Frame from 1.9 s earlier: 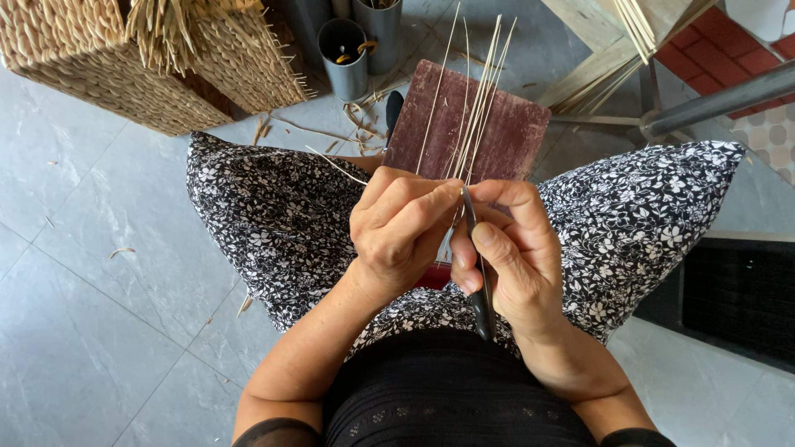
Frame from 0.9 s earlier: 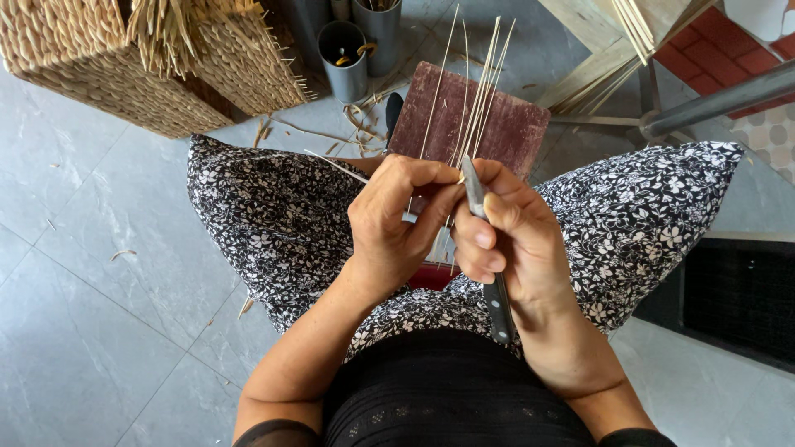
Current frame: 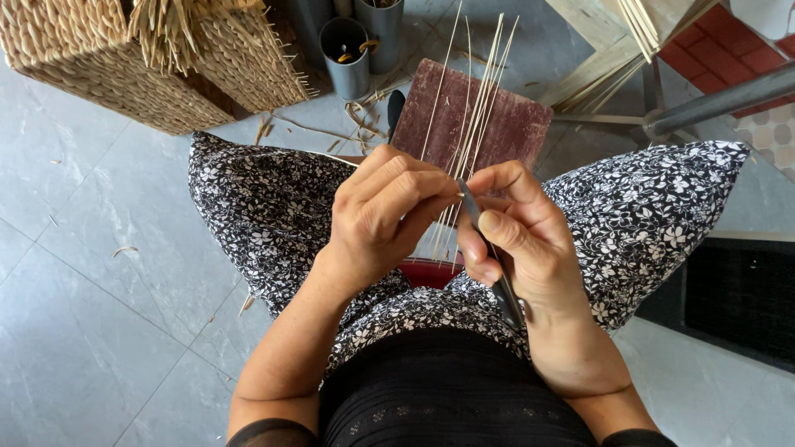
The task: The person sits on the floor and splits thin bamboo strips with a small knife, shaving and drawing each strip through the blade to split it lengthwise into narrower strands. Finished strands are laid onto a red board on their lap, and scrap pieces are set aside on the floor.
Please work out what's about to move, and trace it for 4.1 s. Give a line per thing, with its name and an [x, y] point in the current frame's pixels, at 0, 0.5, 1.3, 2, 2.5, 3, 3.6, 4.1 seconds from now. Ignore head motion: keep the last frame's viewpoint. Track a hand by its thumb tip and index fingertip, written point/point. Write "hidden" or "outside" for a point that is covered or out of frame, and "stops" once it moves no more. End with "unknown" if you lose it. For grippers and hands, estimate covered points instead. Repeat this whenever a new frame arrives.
small black-handled knife: [492, 255] [491, 249] [509, 283] hidden hidden [644, 248] [545, 283] [538, 233]
thin bamboo strip: [373, 170] [381, 158] [374, 175] [373, 242] [445, 328] [432, 257] [474, 243] [442, 203]
left hand: [452, 194]/[448, 183] [452, 195]/[452, 175] [466, 252]/[483, 228] [425, 425]/[467, 428] [448, 348]/[453, 307] [424, 274]/[427, 241] [433, 243]/[436, 223] [427, 210]/[429, 194]
right hand: [489, 212]/[474, 187] [492, 202]/[482, 187] [517, 268]/[507, 261] outside [721, 352]/[681, 347] [705, 225]/[690, 192] [548, 271]/[511, 237] [555, 208]/[523, 176]

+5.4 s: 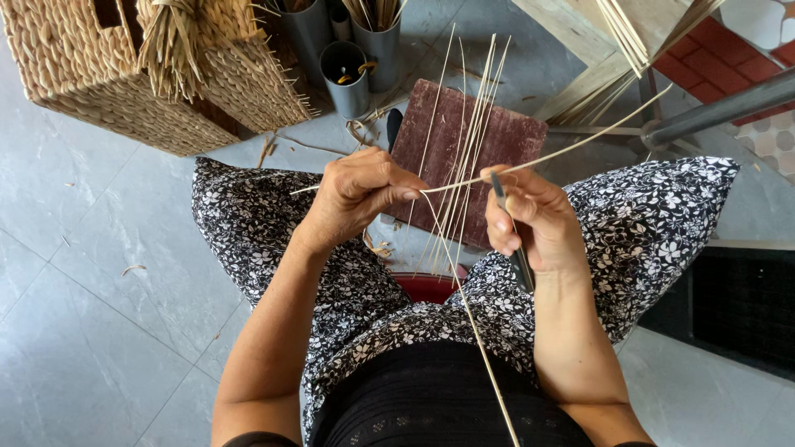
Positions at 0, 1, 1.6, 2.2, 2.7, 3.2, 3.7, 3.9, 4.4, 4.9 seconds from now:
small black-handled knife: [512, 233] [491, 233] [477, 240] [479, 229] [479, 234] [480, 227] [483, 220] [482, 217] [474, 227] [464, 203]
thin bamboo strip: [437, 189] [440, 185] [441, 178] [440, 172] [445, 170] [447, 163] [448, 155] [447, 155] [446, 158] [484, 190]
left hand: [419, 196]/[421, 189] [409, 176]/[408, 174] [416, 181]/[415, 173] [411, 174]/[411, 171] [420, 175]/[421, 172] [417, 171]/[417, 168] [427, 167]/[428, 165] [427, 167]/[430, 166] [422, 168]/[422, 166] [426, 169]/[421, 182]
right hand: [514, 199]/[490, 176] [486, 198]/[464, 177] [458, 203]/[435, 177] [468, 190]/[448, 172] [456, 194]/[437, 170] [461, 185]/[442, 169] [470, 175]/[454, 155] [470, 174]/[456, 152] [448, 186]/[432, 164] [442, 174]/[439, 151]

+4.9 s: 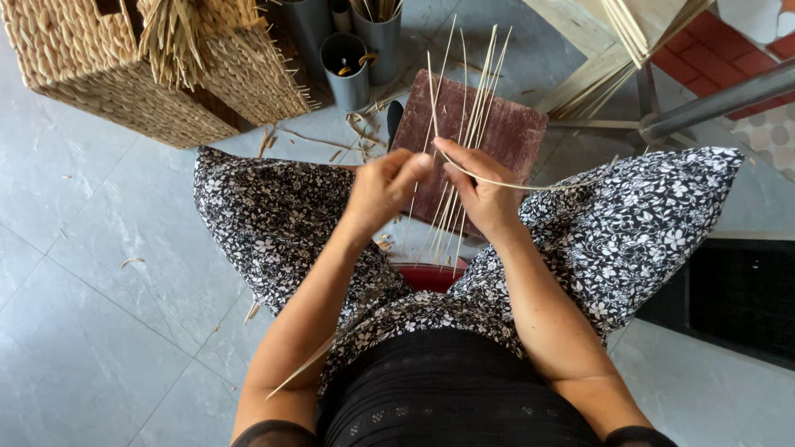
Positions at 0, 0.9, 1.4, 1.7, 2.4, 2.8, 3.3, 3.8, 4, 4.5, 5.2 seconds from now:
small black-handled knife: [465, 194] [439, 135] [478, 110] [498, 97] [491, 216] [501, 189] [528, 160] [583, 157] [486, 203] [497, 174] [492, 178]
thin bamboo strip: [484, 180] [408, 195] [412, 191] [428, 202] [413, 175] [452, 189] [479, 160] [382, 134] [404, 140] [450, 162] [444, 159]
thin split bamboo strand: [400, 230] [404, 201] [409, 197] [423, 201] [410, 175] [445, 191] [444, 149] [348, 131] [384, 133] [416, 149] [425, 158]
left hand: [427, 160]/[422, 173] [415, 165]/[425, 176] [418, 173]/[432, 187] [426, 200]/[439, 212] [410, 184]/[424, 192] [432, 220]/[445, 220] [410, 218]/[423, 223] [348, 200]/[361, 201] [386, 193]/[397, 196] [389, 214]/[398, 219] [393, 218]/[400, 222]
right hand: [443, 165]/[440, 141] [437, 145]/[435, 112] [443, 143]/[443, 113] [501, 107]/[506, 80] [467, 144]/[463, 148] [489, 119]/[488, 133] [550, 96]/[541, 100] [654, 89]/[634, 86] [475, 140]/[466, 146] [491, 128]/[478, 137] [478, 135]/[474, 147]

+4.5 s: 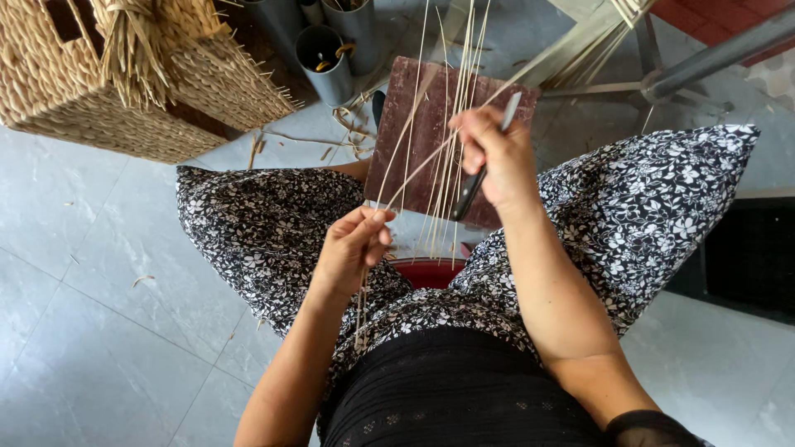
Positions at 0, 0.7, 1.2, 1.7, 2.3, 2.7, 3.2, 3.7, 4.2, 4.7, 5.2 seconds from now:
small black-handled knife: [484, 161] [479, 168] [474, 168] [446, 205] [478, 169] [509, 156] [572, 141] [517, 164] [465, 186] [536, 148] [428, 248]
thin bamboo strip: [435, 154] [428, 151] [430, 152] [400, 141] [446, 131] [460, 133] [456, 153] [404, 126] [434, 143] [440, 137] [312, 116]
thin split bamboo strand: [400, 143] [409, 151] [410, 149] [377, 138] [409, 124] [406, 136] [390, 133] [366, 127] [403, 125] [353, 130] [302, 117]
left hand: [378, 213]/[389, 217] [382, 217]/[390, 220] [381, 214]/[388, 217] [367, 199]/[376, 200] [365, 220]/[367, 227] [346, 232]/[352, 236] [315, 241]/[321, 245] [356, 198]/[361, 204] [376, 211]/[376, 220] [326, 222]/[334, 227] [345, 162]/[347, 152]
right hand: [473, 114]/[461, 124] [460, 123]/[458, 136] [453, 128]/[446, 132] [420, 175]/[401, 143] [459, 130]/[454, 117] [495, 112]/[496, 96] [585, 81]/[591, 69] [423, 176]/[404, 148] [442, 147]/[430, 138] [548, 92]/[551, 65] [393, 224]/[368, 203]

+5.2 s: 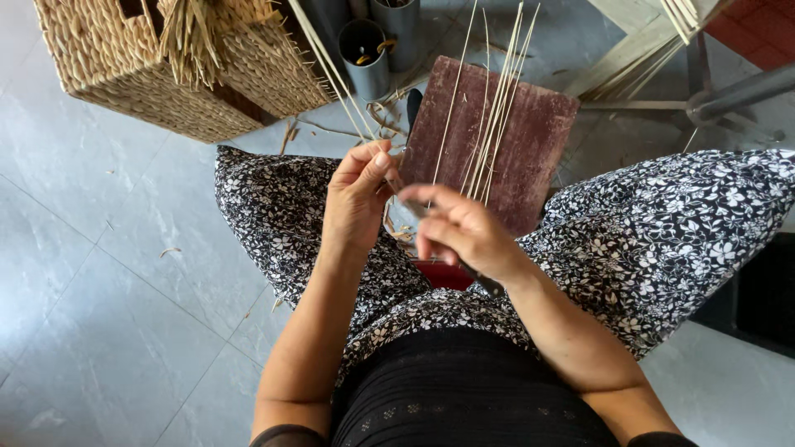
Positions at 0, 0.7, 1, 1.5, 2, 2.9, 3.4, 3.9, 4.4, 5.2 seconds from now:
small black-handled knife: [453, 251] [480, 209] [505, 203] [509, 213] [508, 195] [547, 172] [523, 163] [493, 194] [579, 197] [467, 204]
thin bamboo strip: [354, 109] [396, 128] [448, 139] [464, 157] [494, 147] [442, 104] [475, 130] [449, 96] [385, 84] [485, 131]
thin split bamboo strand: [344, 109] [303, 90] [354, 113] [439, 152] [461, 139] [398, 102] [441, 128] [413, 95] [341, 83] [424, 137]
left hand: [380, 157]/[383, 148] [354, 162]/[361, 149] [268, 168]/[282, 150] [427, 172]/[429, 167] [425, 195]/[427, 198] [422, 125]/[432, 131] [459, 142]/[466, 150] [433, 112]/[443, 117] [377, 86]/[386, 90] [421, 199]/[422, 203]
right hand: [422, 223]/[399, 200] [484, 163]/[475, 139] [500, 159]/[489, 132] [500, 169]/[486, 134] [498, 153]/[487, 136] [550, 123]/[542, 104] [498, 118]/[494, 126] [454, 172]/[456, 178] [597, 112]/[574, 85] [445, 176]/[435, 167]

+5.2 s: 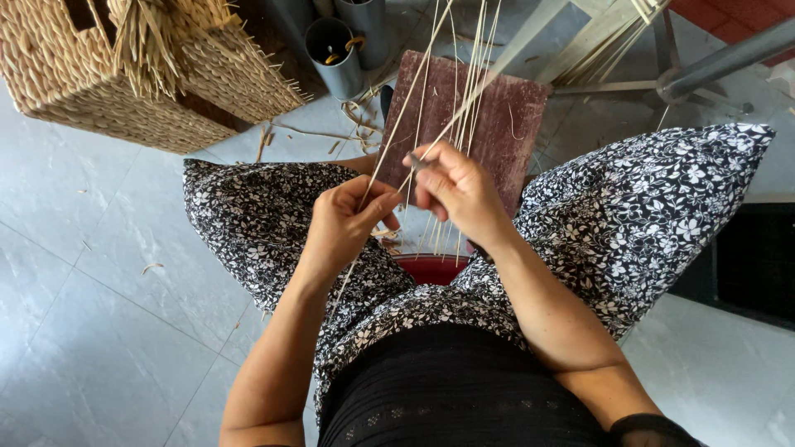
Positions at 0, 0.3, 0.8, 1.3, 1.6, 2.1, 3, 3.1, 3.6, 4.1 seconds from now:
small black-handled knife: [441, 199] [486, 184] [573, 148] [448, 216] [503, 174] [537, 152] [511, 171] [507, 176] [454, 218] [502, 181]
thin bamboo strip: [450, 124] [467, 126] [405, 124] [439, 128] [460, 139] [351, 105] [431, 100] stops
thin split bamboo strand: [393, 134] [385, 138] [340, 138] [390, 143] [380, 139] [307, 116] [402, 104] [395, 92] [441, 132] [463, 134]
left hand: [395, 196]/[397, 200] [371, 221]/[374, 226] [328, 229]/[334, 235] [382, 213]/[386, 217] [353, 234]/[357, 241] [336, 163]/[340, 170] [391, 156]/[404, 154] [390, 159]/[406, 156] [397, 203]/[410, 206] [351, 242]/[369, 248]
right hand: [417, 172]/[406, 163] [464, 136]/[453, 135] [605, 79]/[597, 64] [417, 178]/[401, 176] [496, 123]/[484, 120] [559, 96]/[550, 79] [528, 117]/[521, 95] [511, 128]/[498, 104] [427, 185]/[411, 169] [487, 133]/[477, 117]

